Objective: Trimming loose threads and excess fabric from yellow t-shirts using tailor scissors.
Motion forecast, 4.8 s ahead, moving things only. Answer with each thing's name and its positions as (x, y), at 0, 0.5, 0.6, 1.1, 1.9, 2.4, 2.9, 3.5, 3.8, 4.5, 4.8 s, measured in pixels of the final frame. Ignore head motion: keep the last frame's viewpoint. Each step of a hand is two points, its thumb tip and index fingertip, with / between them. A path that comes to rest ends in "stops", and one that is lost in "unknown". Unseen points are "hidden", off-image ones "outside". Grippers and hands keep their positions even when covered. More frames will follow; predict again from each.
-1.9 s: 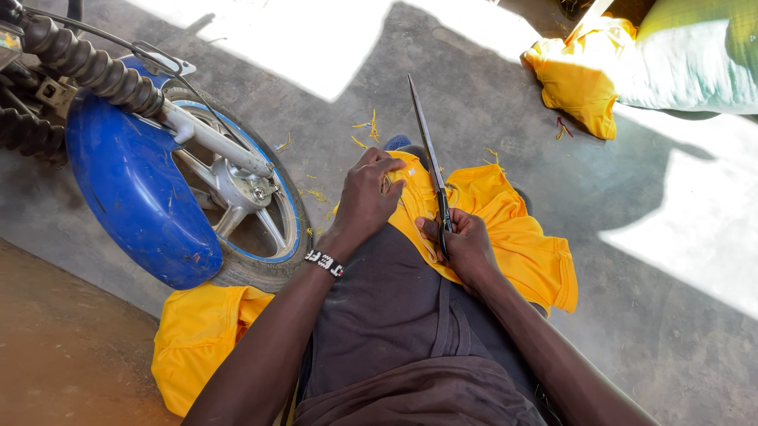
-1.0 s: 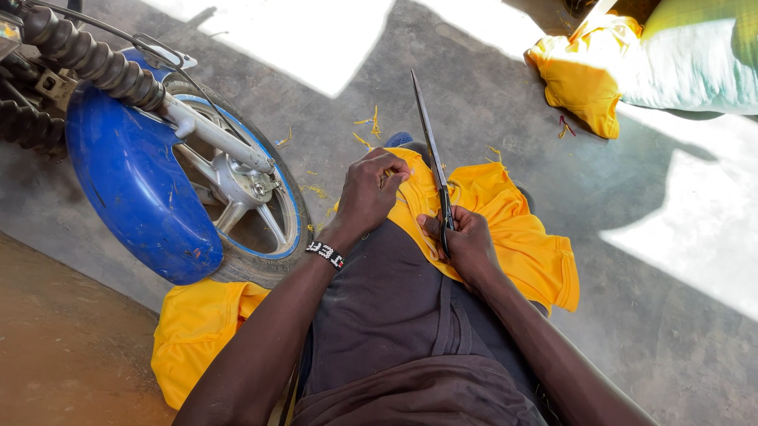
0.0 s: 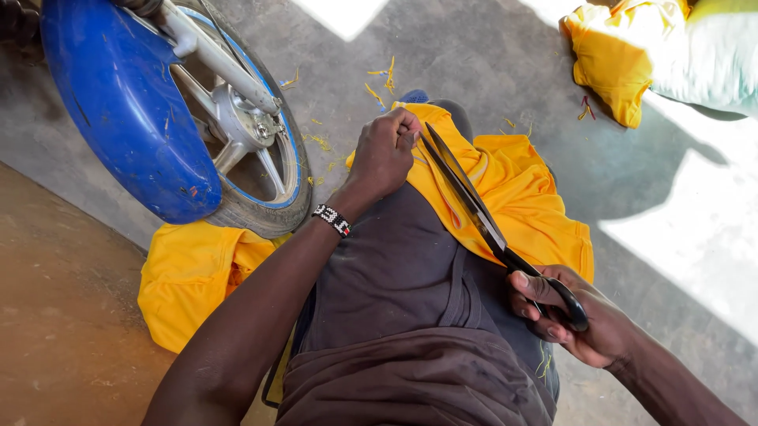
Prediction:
black-handled tailor scissors: (493, 239) (481, 229) (479, 232) (486, 234) (520, 183) (514, 189) (525, 172) (506, 109) (498, 115) (560, 164) (594, 167)
yellow t-shirt: (497, 195) (503, 193) (502, 194) (498, 194) (489, 195) (490, 204) (495, 200) (480, 182) (470, 188) (472, 191) (468, 202)
left hand: (409, 137)/(414, 138) (404, 140)/(412, 140) (403, 143)/(412, 141) (365, 88)/(375, 80) (404, 151)/(406, 157) (392, 152)/(396, 153) (348, 132)/(346, 112) (455, 160)/(452, 175) (449, 157)/(441, 164) (380, 139)/(388, 118) (532, 200)/(522, 167)
right hand: (528, 278)/(528, 295) (513, 259)/(509, 282) (502, 261)/(509, 295) (498, 274)/(509, 299) (525, 262)/(567, 269) (543, 260)/(585, 231) (550, 238)/(582, 238) (478, 184)/(500, 181) (468, 189)/(484, 188) (522, 216)/(537, 217) (535, 212)/(554, 212)

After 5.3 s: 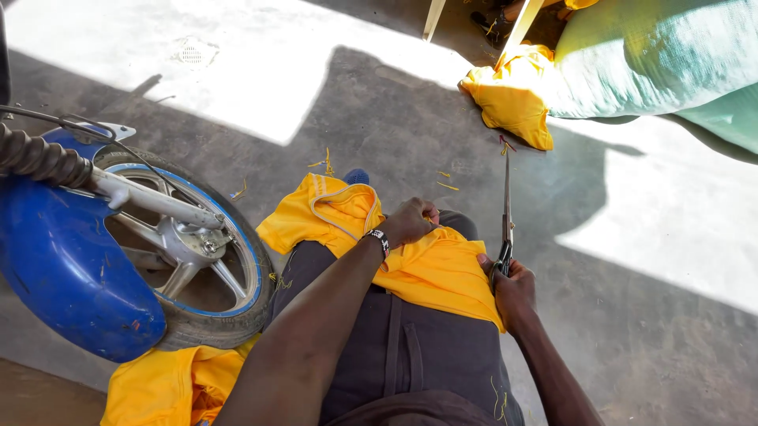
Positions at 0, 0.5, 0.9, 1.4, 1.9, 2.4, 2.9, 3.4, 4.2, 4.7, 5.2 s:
black-handled tailor scissors: (507, 228) (693, 128) (564, 265) (436, 248) (448, 240) (450, 241) (453, 241) (440, 263) (437, 262) (416, 259) (435, 251)
yellow t-shirt: (420, 258) (487, 148) (428, 238) (422, 248) (413, 243) (403, 240) (403, 241) (401, 253) (392, 250) (393, 248) (412, 254)
left hand: (441, 225)/(438, 222) (467, 53)/(464, 43) (316, 269)/(308, 252) (312, 266)/(304, 265) (290, 262)/(295, 274) (287, 263)/(294, 274) (271, 230)/(290, 217) (279, 252)/(281, 241) (292, 276)/(288, 277) (289, 280)/(286, 278) (300, 262)/(304, 255)
right hand: (476, 258)/(490, 270) (598, 194)/(625, 197) (536, 327)/(547, 322) (444, 302)/(461, 292) (452, 299)/(458, 290) (451, 302)/(457, 293) (456, 301)/(459, 295) (452, 322)/(470, 308) (497, 313)/(511, 283) (483, 301)/(492, 266) (478, 310)/(513, 285)

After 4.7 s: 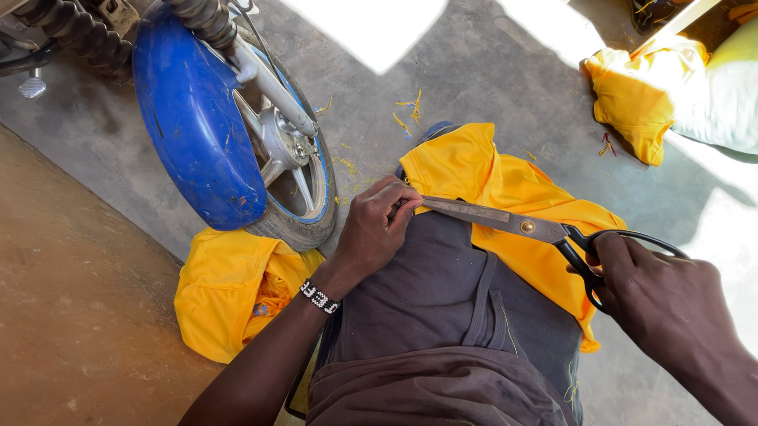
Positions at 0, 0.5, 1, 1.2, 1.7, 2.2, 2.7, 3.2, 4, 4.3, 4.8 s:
black-handled tailor scissors: (528, 226) (550, 224) (526, 222) (523, 226) (537, 213) (480, 146) (507, 141) (542, 128) (537, 129) (566, 124) (554, 125)
yellow t-shirt: (515, 207) (522, 221) (518, 207) (520, 206) (514, 213) (551, 222) (553, 215) (531, 221) (574, 223) (576, 231) (574, 233)
left hand: (414, 204)/(414, 202) (419, 193)/(423, 187) (412, 196)/(416, 189) (406, 196)/(411, 190) (378, 193)/(367, 174) (463, 193)/(468, 202) (466, 195)/(479, 177) (477, 173)/(479, 174) (464, 186)/(469, 173) (455, 188)/(468, 168) (425, 155)/(418, 165)
right hand: (591, 286)/(615, 255) (581, 292)/(629, 280) (577, 286)/(608, 253) (582, 290)/(600, 259) (555, 282)/(596, 282) (455, 218)/(476, 211) (486, 209)/(505, 210) (502, 195)/(528, 195) (501, 196)/(519, 200) (511, 189)/(529, 190) (505, 193)/(523, 194)

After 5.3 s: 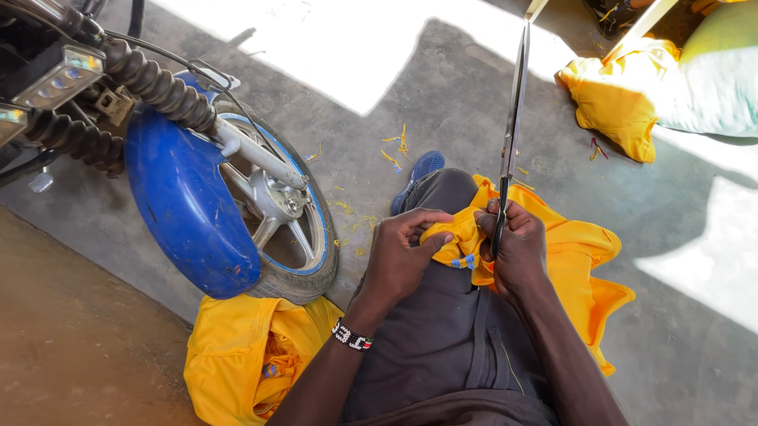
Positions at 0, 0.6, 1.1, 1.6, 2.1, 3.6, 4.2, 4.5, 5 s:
black-handled tailor scissors: (508, 157) (500, 159) (481, 183) (528, 249) (525, 242) (485, 170) (475, 174) (479, 174) (484, 173)
yellow t-shirt: (550, 248) (547, 247) (522, 246) (516, 254) (520, 259) (539, 247) stops
left hand: (449, 236)/(454, 218) (429, 221)/(433, 222) (410, 206)/(415, 208) (405, 192)/(407, 186) (410, 196)/(413, 193) (409, 240)/(419, 221) (394, 246)/(400, 246) (349, 224)/(353, 227) (394, 227)/(407, 227)
right hand: (474, 215)/(489, 214) (471, 220)/(484, 219) (481, 246)/(504, 241) (549, 323)/(601, 317) (579, 310)/(599, 303) (454, 240)/(476, 235) (447, 245)/(471, 240) (452, 243)/(473, 241) (446, 243)/(468, 238)

